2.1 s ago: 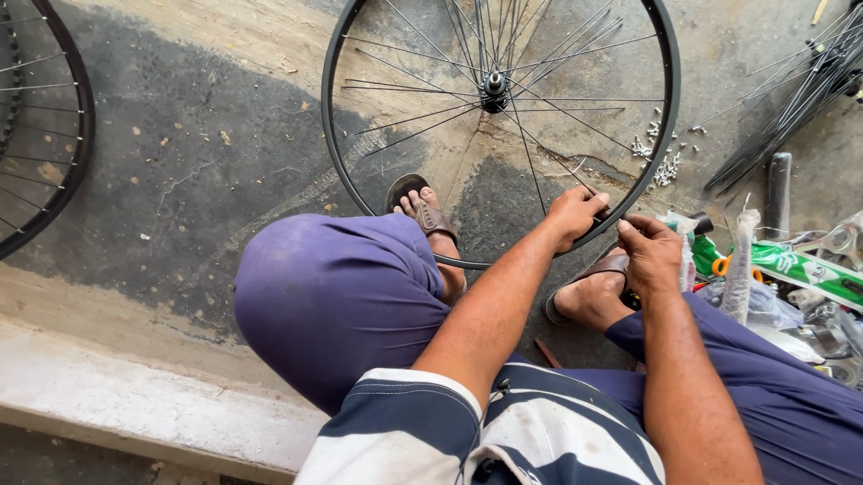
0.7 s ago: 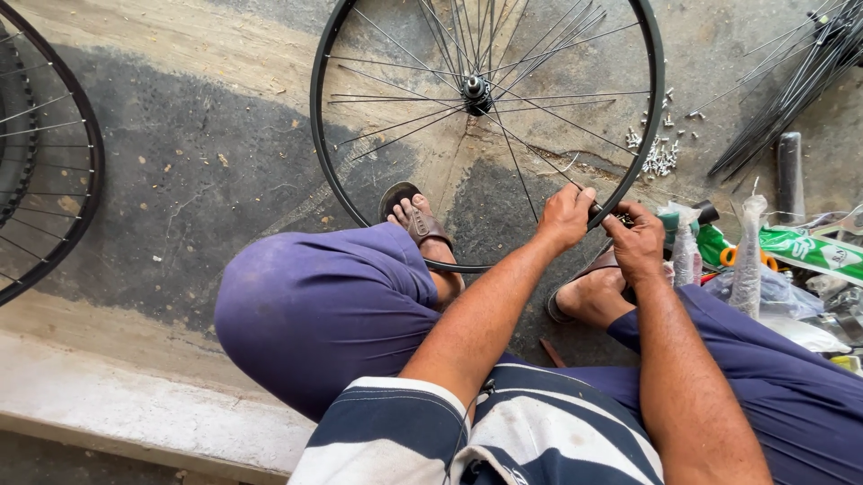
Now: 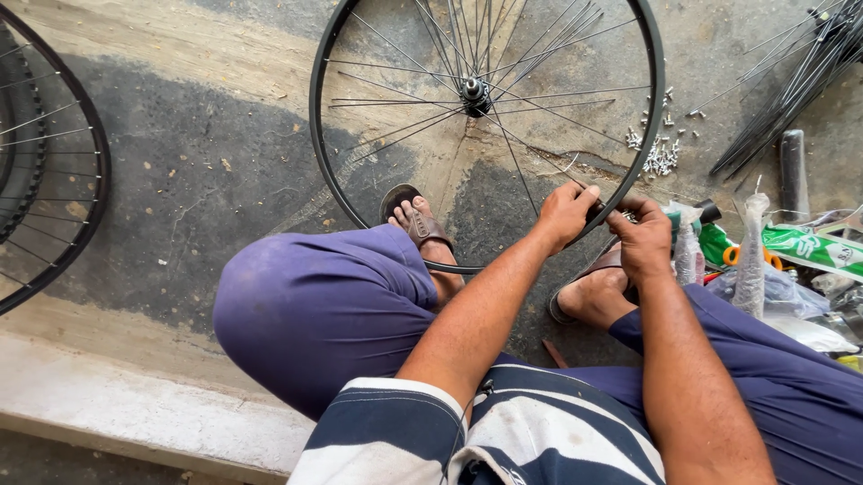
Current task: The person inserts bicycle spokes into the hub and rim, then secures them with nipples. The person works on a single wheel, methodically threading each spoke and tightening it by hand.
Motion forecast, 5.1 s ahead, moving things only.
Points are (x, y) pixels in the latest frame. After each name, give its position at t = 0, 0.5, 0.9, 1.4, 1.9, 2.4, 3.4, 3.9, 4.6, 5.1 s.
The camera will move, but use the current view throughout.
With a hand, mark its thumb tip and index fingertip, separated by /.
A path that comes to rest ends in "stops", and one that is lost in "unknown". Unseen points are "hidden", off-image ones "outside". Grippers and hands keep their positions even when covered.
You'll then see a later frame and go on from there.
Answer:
left hand: (595, 189)/(592, 200) (592, 187)/(591, 200) (587, 188)/(586, 201) (587, 188)/(585, 201) (588, 188)/(586, 202) (579, 198)/(566, 192) (585, 203)/(581, 199) (612, 201)/(610, 191) (584, 201)/(578, 195) (605, 203)/(606, 194)
right hand: (608, 213)/(615, 202) (611, 206)/(613, 196) (604, 207)/(608, 198) (604, 209)/(607, 197) (606, 210)/(608, 198) (601, 210)/(602, 200) (591, 214)/(592, 202) (610, 199)/(605, 190) (605, 209)/(602, 198) (616, 212)/(615, 204)

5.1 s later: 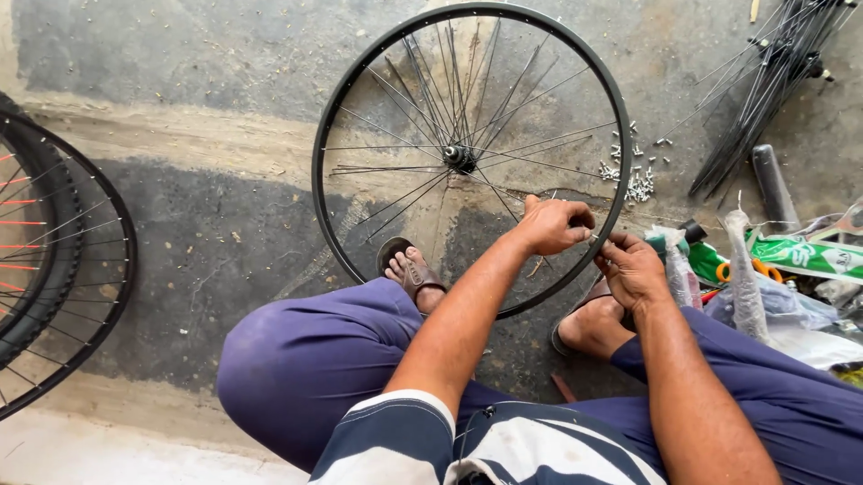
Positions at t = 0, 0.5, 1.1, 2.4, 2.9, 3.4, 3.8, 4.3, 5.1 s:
black partly laced bicycle wheel: (462, 159) (463, 158) (487, 159) (465, 166) (455, 157) stops
left hand: (589, 234)/(590, 225) (594, 241)/(592, 236) (408, 58)/(402, 65) (394, 58)/(388, 45) (579, 236)/(578, 225) (578, 228)/(572, 233) (585, 235)/(584, 226) (584, 234)/(581, 232) (586, 223)/(578, 227)
right hand: (606, 240)/(604, 233) (607, 240)/(605, 234) (605, 243)/(601, 236) (612, 257)/(605, 250) (589, 237)/(587, 230) (597, 244)/(588, 233) (593, 243)/(588, 233) (594, 241)/(591, 232) (598, 240)/(596, 229)

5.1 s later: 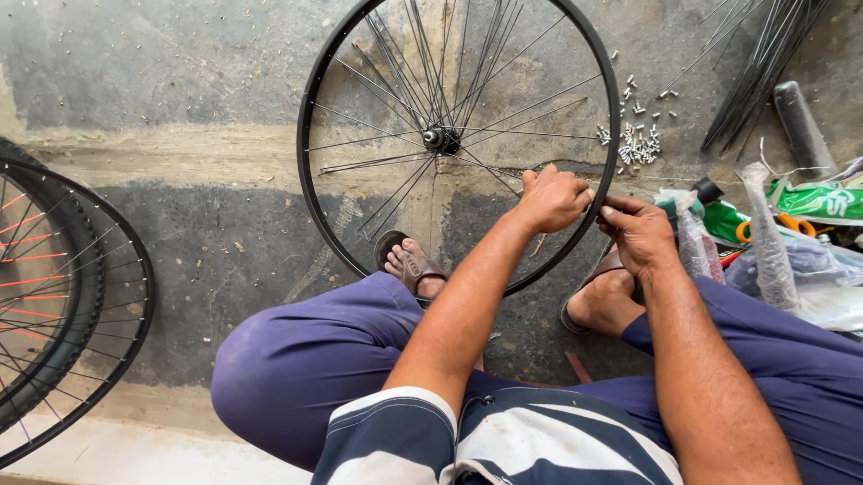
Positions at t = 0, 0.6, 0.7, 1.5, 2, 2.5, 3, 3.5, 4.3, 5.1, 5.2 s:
black partly laced bicycle wheel: (446, 139) (444, 139) (445, 138) (472, 116) (486, 113) (484, 114) (484, 113) (483, 113) (472, 122) (480, 125) (481, 129)
left hand: (589, 194)/(581, 198) (560, 163)/(550, 155) (512, 167)/(474, 178) (609, 199)/(609, 205) (624, 198)/(622, 199) (626, 196)/(624, 198) (625, 197)/(623, 200) (620, 198)/(619, 203) (577, 184)/(570, 179) (382, 87)/(381, 105) (349, 74)/(333, 83)
right hand: (604, 209)/(602, 198) (602, 207)/(599, 197) (603, 204)/(599, 195) (654, 222)/(653, 213) (647, 219)/(646, 208) (640, 219)/(641, 210) (641, 217)/(643, 207) (639, 221)/(641, 210) (613, 229)/(606, 219) (612, 190)/(591, 189) (618, 192)/(595, 193)

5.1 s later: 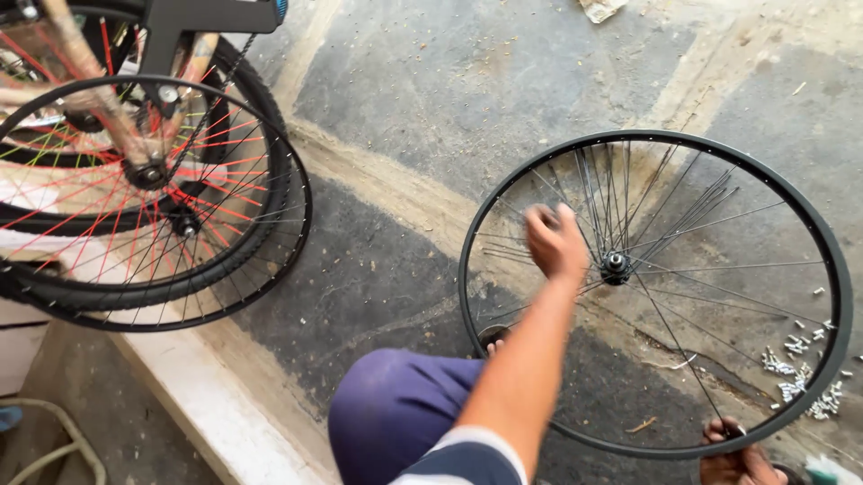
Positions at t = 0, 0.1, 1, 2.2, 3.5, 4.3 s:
black partly laced bicycle wheel: (627, 273) (626, 277) (627, 289) (616, 296) (608, 294) (601, 294)
left hand: (563, 208)/(553, 220) (537, 182)/(519, 183) (516, 185)/(515, 175) (535, 162)/(545, 156) (631, 139)/(647, 143) (698, 156)/(727, 158)
right hand: (748, 415)/(722, 399) (754, 420)/(725, 405) (766, 439)/(750, 434) (731, 430)/(716, 431) (739, 441)/(708, 429) (723, 457)/(696, 431)

